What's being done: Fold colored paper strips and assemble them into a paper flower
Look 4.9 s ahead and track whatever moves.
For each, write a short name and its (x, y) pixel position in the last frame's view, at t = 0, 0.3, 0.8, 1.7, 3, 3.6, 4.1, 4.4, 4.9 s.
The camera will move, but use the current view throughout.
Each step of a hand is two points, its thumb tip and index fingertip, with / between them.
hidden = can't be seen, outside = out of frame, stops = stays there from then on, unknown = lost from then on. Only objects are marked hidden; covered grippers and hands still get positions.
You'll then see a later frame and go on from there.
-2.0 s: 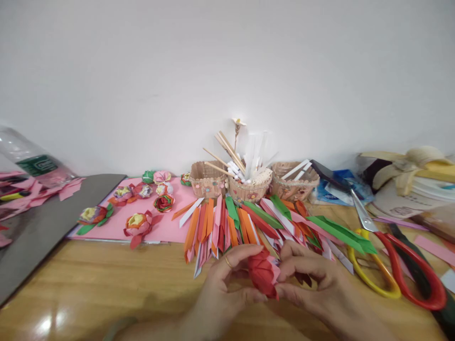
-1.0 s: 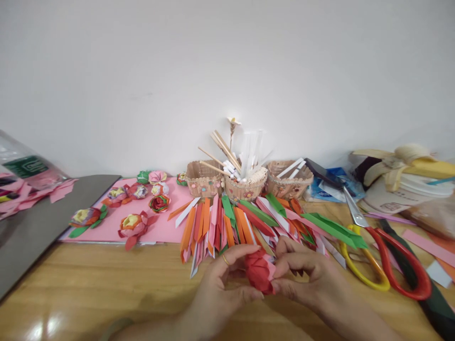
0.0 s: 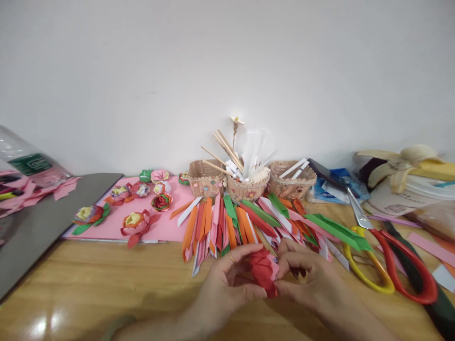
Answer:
red and pink paper flower: (264, 272) (259, 260) (259, 262) stops
left hand: (270, 297)/(263, 249) (259, 271)/(253, 238) (261, 277)/(256, 240) (261, 284)/(254, 242) (261, 281)/(255, 244) stops
right hand: (270, 277)/(272, 289) (271, 264)/(269, 269) (279, 267)/(270, 270) (284, 275)/(273, 267) (275, 266)/(268, 273) (276, 271)/(267, 272) (268, 266)/(270, 293) (266, 269)/(269, 293) (265, 266)/(264, 286)

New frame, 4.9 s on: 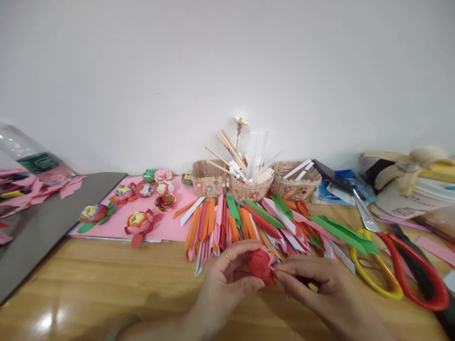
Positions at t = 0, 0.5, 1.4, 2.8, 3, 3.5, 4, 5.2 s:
red and pink paper flower: (262, 266) (265, 272) (263, 268) (263, 265) (265, 267) (269, 280) (261, 258) (258, 265)
left hand: (266, 284)/(259, 249) (268, 291)/(261, 253) (268, 290)/(261, 252) (261, 289)/(258, 243) (253, 283)/(259, 238) (249, 254)/(267, 251) (257, 267)/(256, 236) (268, 292)/(254, 246)
right hand: (269, 268)/(268, 289) (267, 276)/(273, 294) (271, 272)/(269, 288) (300, 268)/(286, 245) (284, 280)/(274, 239) (285, 290)/(260, 256) unknown

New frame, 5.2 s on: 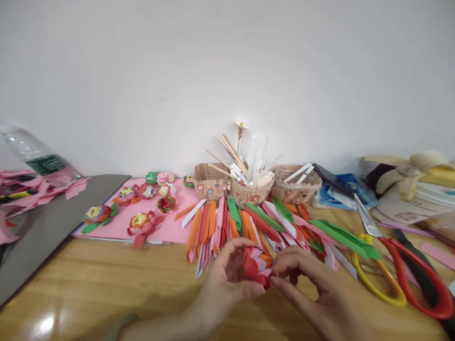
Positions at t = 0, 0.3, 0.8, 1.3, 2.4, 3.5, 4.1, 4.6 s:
red and pink paper flower: (257, 267) (258, 268) (258, 266) (259, 269) (259, 272) (261, 273) (261, 273) (265, 281)
left hand: (267, 294)/(254, 249) (269, 298)/(254, 249) (269, 296)/(254, 248) (271, 297)/(256, 249) (274, 300)/(258, 254) (272, 302)/(259, 253) (271, 298)/(258, 251) (276, 311)/(262, 258)
right hand: (271, 272)/(271, 278) (271, 274)/(273, 280) (277, 276)/(276, 288) (273, 276)/(269, 276) (274, 279)/(275, 291) (283, 278)/(273, 290) (270, 276)/(271, 293) (270, 292)/(282, 307)

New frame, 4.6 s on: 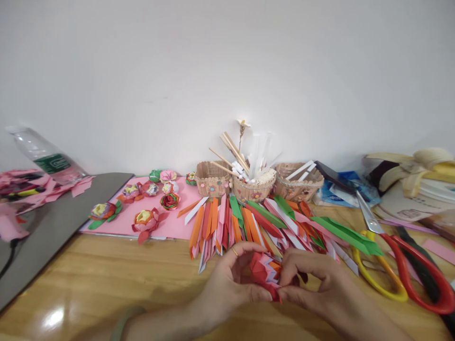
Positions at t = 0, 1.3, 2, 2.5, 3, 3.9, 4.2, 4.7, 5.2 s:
red and pink paper flower: (267, 275) (267, 275) (261, 266) (260, 261) (258, 261) (262, 258) (263, 258) (262, 258) (262, 254)
left hand: (278, 303)/(264, 253) (279, 303)/(264, 253) (272, 290)/(260, 247) (271, 281)/(257, 244) (268, 279)/(256, 242) (259, 270)/(259, 237) (260, 271)/(259, 238) (259, 269)/(260, 238) (262, 272)/(259, 236)
right hand: (272, 285)/(284, 300) (275, 282)/(286, 299) (282, 272)/(273, 278) (293, 271)/(278, 270) (296, 285)/(272, 276) (287, 269)/(272, 268) (286, 272)/(274, 270) (280, 271)/(271, 274) (280, 267)/(270, 270)

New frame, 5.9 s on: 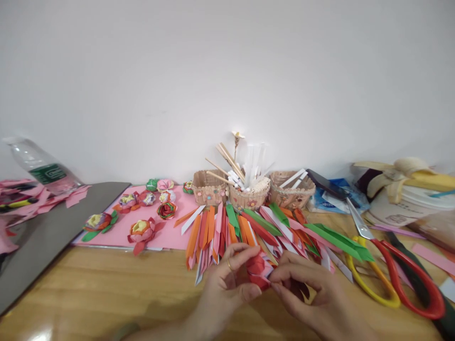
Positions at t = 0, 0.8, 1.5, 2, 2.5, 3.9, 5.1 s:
right hand: (272, 279)/(267, 294) (273, 278)/(268, 288) (274, 279)/(269, 290) (269, 280)/(267, 286) (266, 276)/(263, 288) (265, 281)/(261, 294) (262, 282)/(260, 293)

